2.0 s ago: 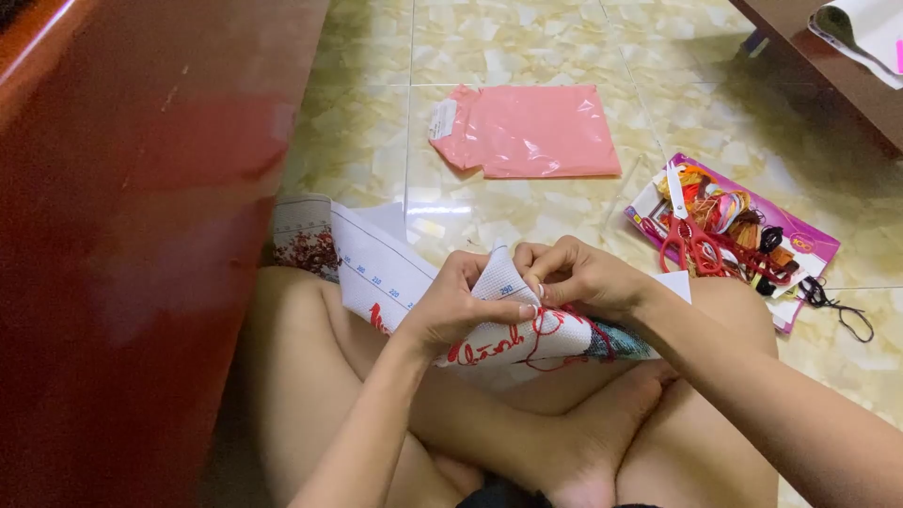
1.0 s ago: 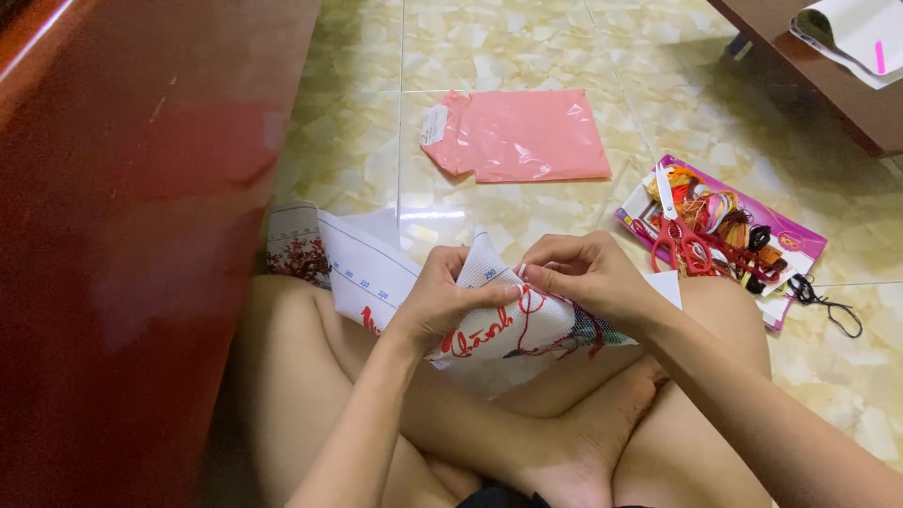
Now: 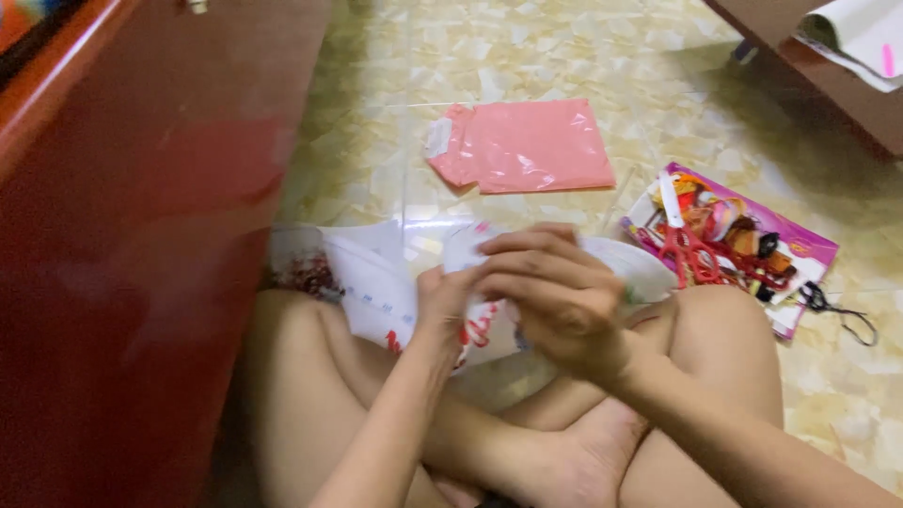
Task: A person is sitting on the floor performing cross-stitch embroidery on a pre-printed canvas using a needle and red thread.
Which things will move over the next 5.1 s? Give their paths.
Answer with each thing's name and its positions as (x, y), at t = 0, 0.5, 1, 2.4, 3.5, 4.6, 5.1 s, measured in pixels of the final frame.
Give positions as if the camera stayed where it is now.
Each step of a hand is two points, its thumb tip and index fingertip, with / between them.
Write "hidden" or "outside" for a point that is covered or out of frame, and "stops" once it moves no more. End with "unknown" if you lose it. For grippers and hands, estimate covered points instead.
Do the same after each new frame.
printed white cross-stitch canvas: (473, 322) (428, 256) (462, 276) (465, 311) (488, 324) (482, 332) (482, 332)
needle with red thread: (480, 289) (633, 287) (504, 272) (640, 267) (650, 266) (545, 295) (543, 297)
left hand: (489, 263)/(480, 265) (384, 233)/(373, 227) (469, 240)/(452, 245) (462, 284)/(461, 269) (514, 282)/(494, 289) (516, 287)/(506, 298) (518, 289)/(509, 300)
right hand: (492, 272)/(476, 297) (738, 275)/(748, 285) (496, 290)/(509, 273) (690, 206)/(682, 230) (663, 208)/(682, 178) (545, 285)/(550, 297) (548, 287)/(552, 301)

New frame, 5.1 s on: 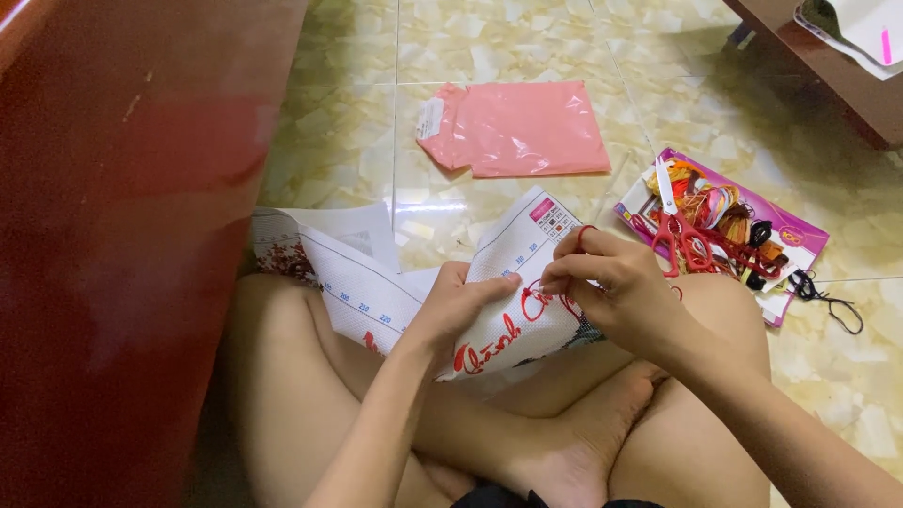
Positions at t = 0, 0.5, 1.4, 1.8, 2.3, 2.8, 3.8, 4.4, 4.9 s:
printed white cross-stitch canvas: (480, 322) (480, 322) (475, 333) (475, 333) (473, 334) (473, 333) (460, 305) (464, 308) (446, 264)
needle with red thread: (543, 286) (543, 289) (543, 299) (542, 298) (541, 301) (538, 302) (545, 256) (492, 269) (590, 266)
left hand: (516, 278)/(506, 289) (516, 281)/(507, 290) (531, 310)/(520, 296) (530, 312)/(522, 297) (529, 315)/(520, 298) (524, 312)/(515, 299) (485, 274)/(462, 272) (499, 270)/(479, 264) (415, 246)/(403, 247)
right hand: (548, 276)/(552, 291) (548, 275)/(547, 290) (546, 298)/(547, 301) (544, 302)/(542, 302) (540, 306)/(538, 303) (538, 308)/(537, 299) (584, 269)/(589, 253) (490, 256)/(489, 275) (660, 229)/(663, 221)

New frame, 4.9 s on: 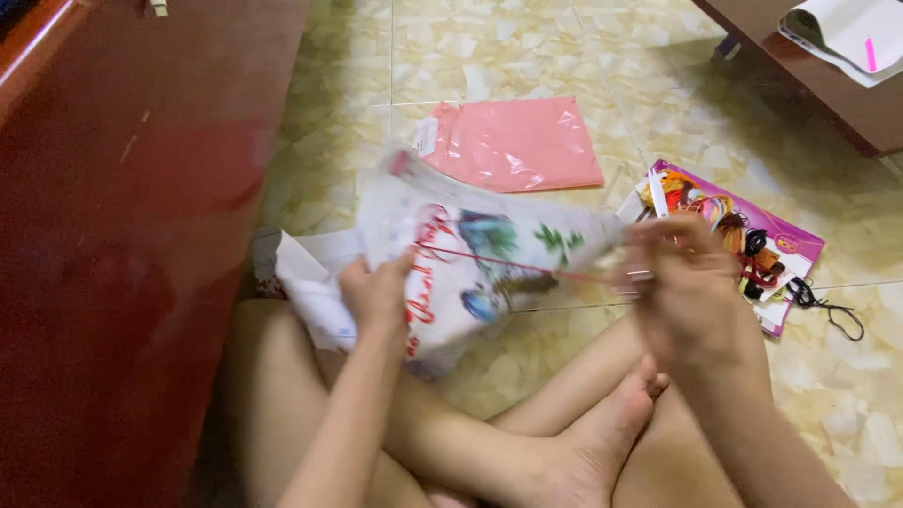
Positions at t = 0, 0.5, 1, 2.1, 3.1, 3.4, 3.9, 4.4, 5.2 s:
printed white cross-stitch canvas: (437, 275) (417, 262) (449, 283) (452, 315) (464, 307) stops
needle with red thread: (578, 275) (677, 321) (475, 281) (534, 336) (525, 292) (534, 283) (561, 261) (515, 292) (514, 294)
left hand: (405, 258)/(394, 259) (365, 239)/(360, 233) (455, 255)/(446, 261) (476, 279)/(466, 274) (479, 259)/(475, 269) (486, 261)/(481, 271) stops
right hand: (647, 237)/(649, 230) (814, 293)/(814, 314) (469, 290)/(484, 286) (557, 351)/(580, 328) (526, 287)/(526, 302) (539, 272)/(534, 287) (575, 242)/(561, 244) (524, 294)/(515, 290) (531, 295)/(519, 297)

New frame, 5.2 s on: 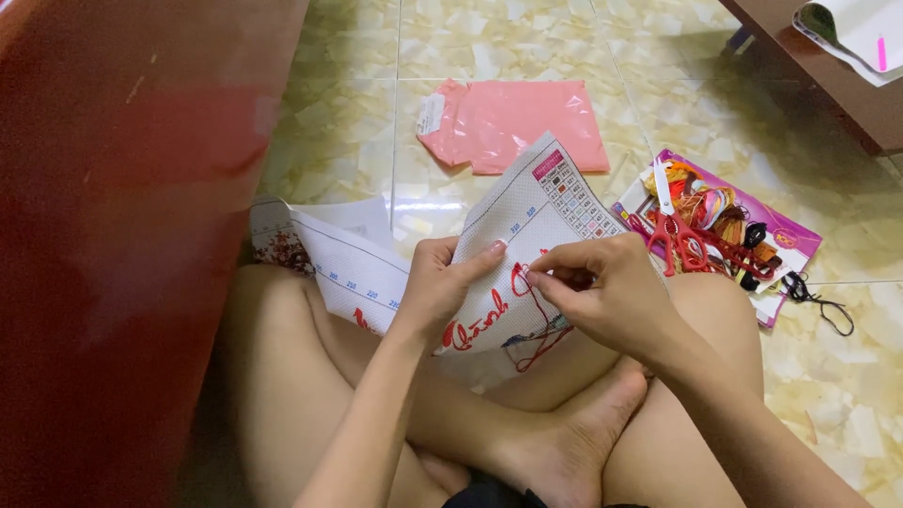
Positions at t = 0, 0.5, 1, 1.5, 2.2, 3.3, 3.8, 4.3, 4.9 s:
printed white cross-stitch canvas: (473, 296) (474, 311) (475, 304) (477, 304) (476, 302) (475, 310) (476, 314) (476, 322) (471, 321)
needle with red thread: (528, 278) (523, 287) (528, 281) (537, 280) (531, 282) (541, 289) (545, 293) (540, 297) (496, 288)
left hand: (501, 245)/(497, 254) (509, 264)/(503, 272) (513, 257)/(506, 267) (506, 258)/(500, 269) (505, 254)/(500, 265) (520, 255)/(510, 269) (523, 258)/(516, 267) (523, 269)/(516, 278) (506, 269)/(500, 282)
right hand: (544, 280)/(533, 282) (537, 281)/(545, 306) (550, 271)/(535, 283) (549, 277)/(548, 285) (547, 286)/(536, 289) (540, 290)/(536, 279) (537, 295)/(537, 279) (531, 302)/(540, 269) (486, 269)/(494, 286)

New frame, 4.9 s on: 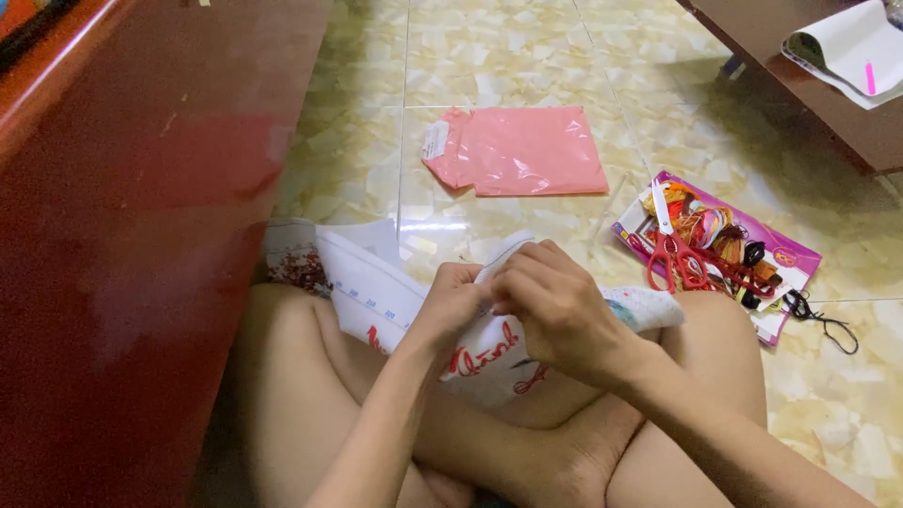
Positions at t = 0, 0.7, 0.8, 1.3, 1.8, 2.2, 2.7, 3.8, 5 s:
printed white cross-stitch canvas: (473, 336) (429, 266) (436, 269) (473, 292) (480, 292) (480, 294) (480, 316) (484, 318) (484, 334)
needle with red thread: (497, 303) (728, 347) (666, 359) (499, 292) (504, 313) (510, 315) (539, 290) (528, 311) (544, 308)
left hand: (507, 285)/(501, 297) (356, 235)/(361, 239) (392, 236)/(398, 242) (463, 250)/(471, 260) (473, 246)/(482, 253) (476, 252)/(484, 267) (491, 262)/(498, 266) (510, 276)/(504, 290) (537, 316)/(522, 317)
right hand: (487, 286)/(495, 302) (819, 298)/(828, 318) (706, 279)/(720, 284) (495, 299)/(503, 314) (490, 321)/(516, 321) (505, 320)/(511, 347) (541, 290)/(536, 271) (528, 325)/(541, 345) (535, 284)/(549, 304)

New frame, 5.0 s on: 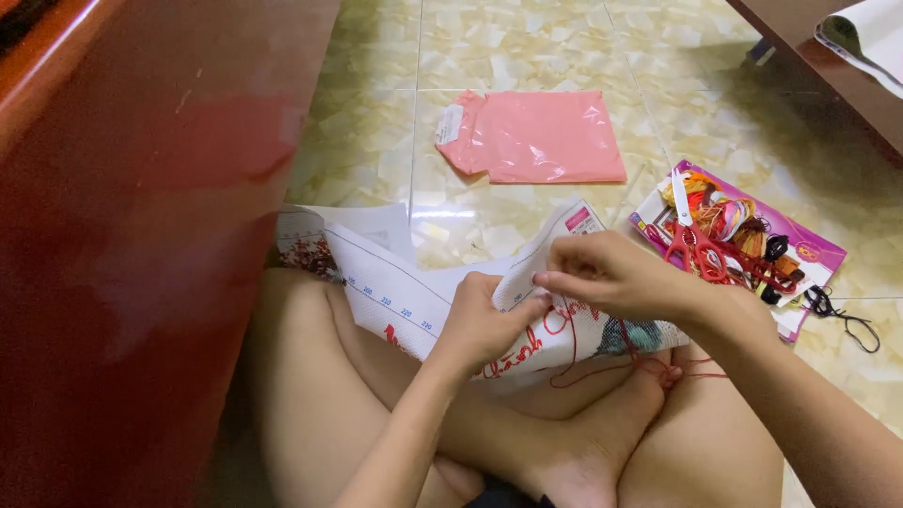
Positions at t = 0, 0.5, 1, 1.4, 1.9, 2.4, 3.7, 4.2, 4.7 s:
printed white cross-stitch canvas: (494, 325) (495, 325) (495, 326) (495, 323) (497, 320) (500, 326) (494, 329) (490, 312) (499, 306)
needle with red thread: (556, 299) (567, 298) (558, 294) (556, 292) (557, 290) (565, 296) (555, 299) (538, 281) (532, 280)
left hand: (549, 308)/(533, 308) (536, 283)/(520, 292) (540, 282)/(527, 291) (541, 283)/(528, 289) (543, 279)/(534, 290) (554, 290)/(543, 294) (542, 303)/(533, 296) (533, 276)/(519, 274) (527, 288)/(528, 280)
right hand: (547, 275)/(561, 296) (580, 282)/(553, 258) (561, 283)/(565, 295) (562, 278)/(560, 295) (563, 276)/(560, 295) (569, 298)/(566, 288) (551, 303)/(552, 294) (524, 301)/(529, 269) (536, 271)/(532, 271)

